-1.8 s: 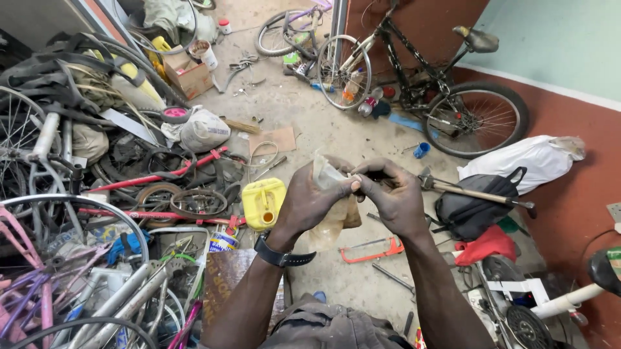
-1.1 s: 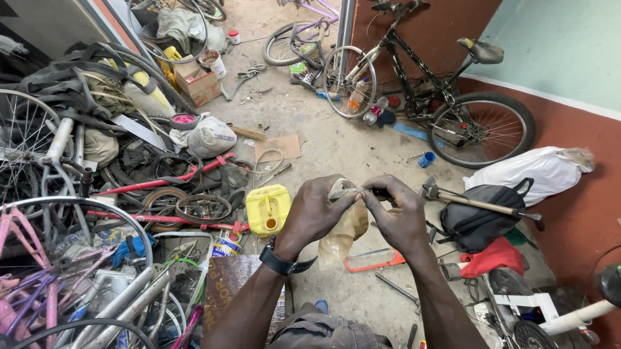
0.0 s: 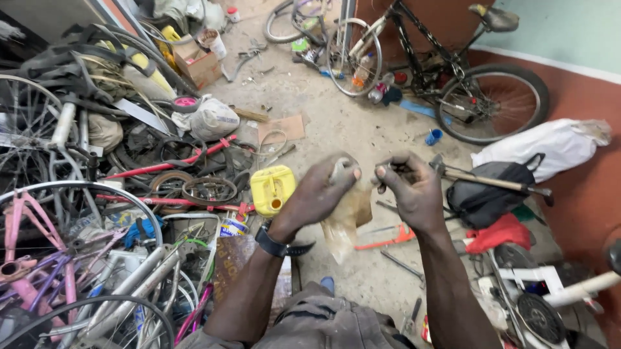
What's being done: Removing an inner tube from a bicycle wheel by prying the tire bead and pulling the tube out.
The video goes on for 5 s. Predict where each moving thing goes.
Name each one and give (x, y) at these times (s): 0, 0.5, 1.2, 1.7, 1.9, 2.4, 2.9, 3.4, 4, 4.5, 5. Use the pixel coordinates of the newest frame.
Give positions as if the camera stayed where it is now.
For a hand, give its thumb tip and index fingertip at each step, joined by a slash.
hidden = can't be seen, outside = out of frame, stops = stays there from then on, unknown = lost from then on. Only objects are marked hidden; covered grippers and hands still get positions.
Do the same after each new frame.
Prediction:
crumpled translucent plastic bag: (345, 211) (349, 194) (365, 184) (382, 194) (376, 202) (360, 232) (278, 184) (415, 292) (440, 337) (470, 320) (470, 320)
left hand: (359, 172)/(362, 169) (371, 171)/(371, 168) (367, 180)/(374, 172) (402, 183)/(399, 187) (398, 185)/(396, 187) (387, 216)/(379, 228) (290, 168)/(295, 181) (428, 280)/(433, 270) (504, 344)/(502, 340) (499, 348)/(494, 340) (491, 289)/(490, 268)
right hand: (379, 167)/(380, 163) (392, 148)/(394, 144) (425, 140)/(428, 136) (441, 134)/(445, 129) (457, 142)/(461, 130) (389, 218)/(394, 226) (423, 213)/(424, 197) (421, 276)/(413, 263) (482, 348)/outside (488, 342)/(480, 343) (470, 285)/(479, 254)

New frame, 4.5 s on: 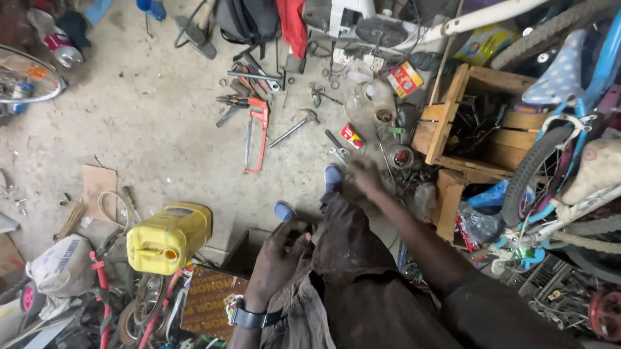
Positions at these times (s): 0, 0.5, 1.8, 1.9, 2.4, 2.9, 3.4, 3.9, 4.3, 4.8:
left hand: (307, 239)/(304, 228) (234, 234)/(215, 215) (4, 338)/(7, 338) outside outside outside outside outside outside outside
right hand: (347, 162)/(347, 168) (240, 225)/(216, 186) outside outside outside outside outside outside outside outside

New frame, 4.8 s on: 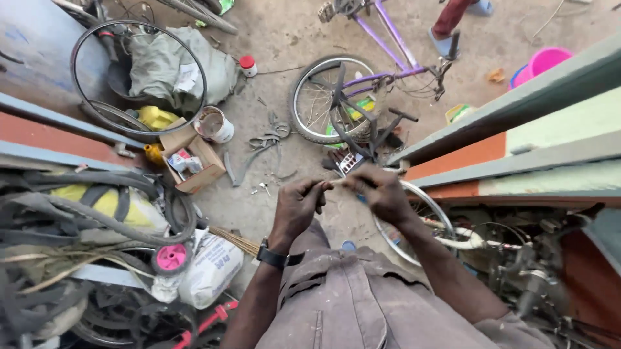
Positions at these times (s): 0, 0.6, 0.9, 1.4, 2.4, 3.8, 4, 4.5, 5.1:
thin torn plastic strip: (336, 182) (264, 119) (256, 115) (248, 50) outside (385, 75) (363, 99) (345, 120) (350, 105)
left hand: (323, 185)/(330, 189) (258, 117)/(263, 130) (256, 117)/(261, 125) (251, 55)/(253, 62) outside (317, 66)/(316, 71) (317, 89)/(315, 95) (329, 127)/(326, 130) (345, 113)/(343, 113)
right hand: (344, 186)/(343, 188) (276, 101)/(275, 113) (256, 103)/(257, 115) (251, 38)/(254, 49) outside (388, 72)/(396, 71) (365, 95)/(365, 93) (349, 118)/(352, 115) (354, 104)/(355, 101)

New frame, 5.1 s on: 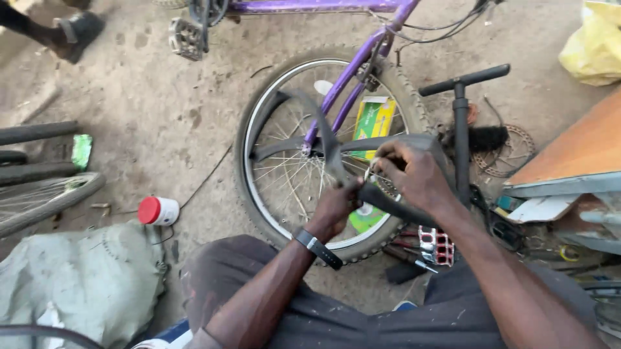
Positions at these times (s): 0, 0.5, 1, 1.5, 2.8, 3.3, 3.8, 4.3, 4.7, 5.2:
thin torn plastic strip: (370, 171) (376, 235) (386, 340) hidden (365, 153) (376, 140) (372, 149) (354, 162) (354, 164) (348, 163)
black rubber inner tube: (340, 165) (377, 108) (317, 212) (349, 162) (348, 166) (353, 165) (356, 166) (353, 169) (346, 164) (335, 158)
left hand: (363, 182)/(357, 183) (313, 124)/(317, 123) (207, 109)/(213, 98) (325, 178)/(319, 194) (375, 195)/(358, 200) (378, 194)/(363, 196) (373, 197)/(361, 199) (337, 146)/(368, 160) (359, 166)/(356, 160) (349, 160)/(345, 152)
right hand: (376, 163)/(374, 154) (466, 145)/(461, 140) (370, 334)/(370, 327) (369, 163)/(370, 161) (367, 148)/(372, 142) (387, 137)/(389, 135) (378, 150)/(378, 140) (360, 158)/(364, 149) (360, 165)/(359, 157) (356, 174)/(355, 170)

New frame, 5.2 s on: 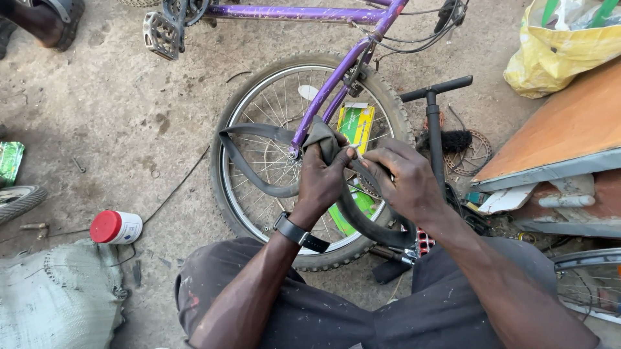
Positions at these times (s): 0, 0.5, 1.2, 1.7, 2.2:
thin torn plastic strip: (355, 149) (366, 156) (380, 171) (359, 148) hidden
black rubber inner tube: (325, 155) (336, 156) (349, 165) (326, 147) (344, 162)
left hand: (356, 147)/(350, 140) (367, 161)/(368, 154) (378, 176)/(378, 171) (360, 148)/(359, 153) (368, 175)/(368, 172)
right hand: (364, 159)/(363, 156) (368, 142)/(371, 150) (374, 141)/(385, 160) (365, 156)/(363, 170) (368, 161)/(381, 165)

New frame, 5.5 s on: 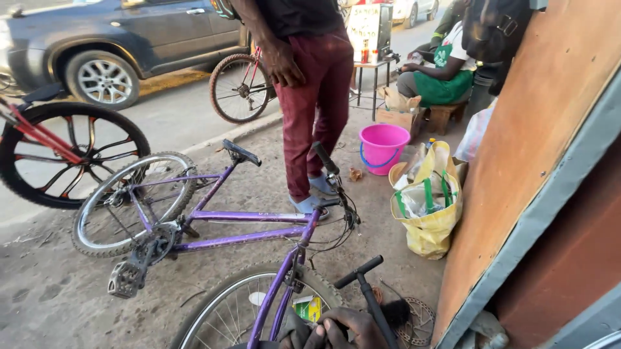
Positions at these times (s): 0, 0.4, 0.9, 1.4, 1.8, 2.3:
black rubber inner tube: (291, 330) (291, 332) (290, 341) (289, 341) outside outside
right hand: (327, 318)/(319, 323) (323, 319)/(315, 326) (328, 328)/(319, 328) (330, 329)/(322, 328) (339, 324)/(330, 337) outside

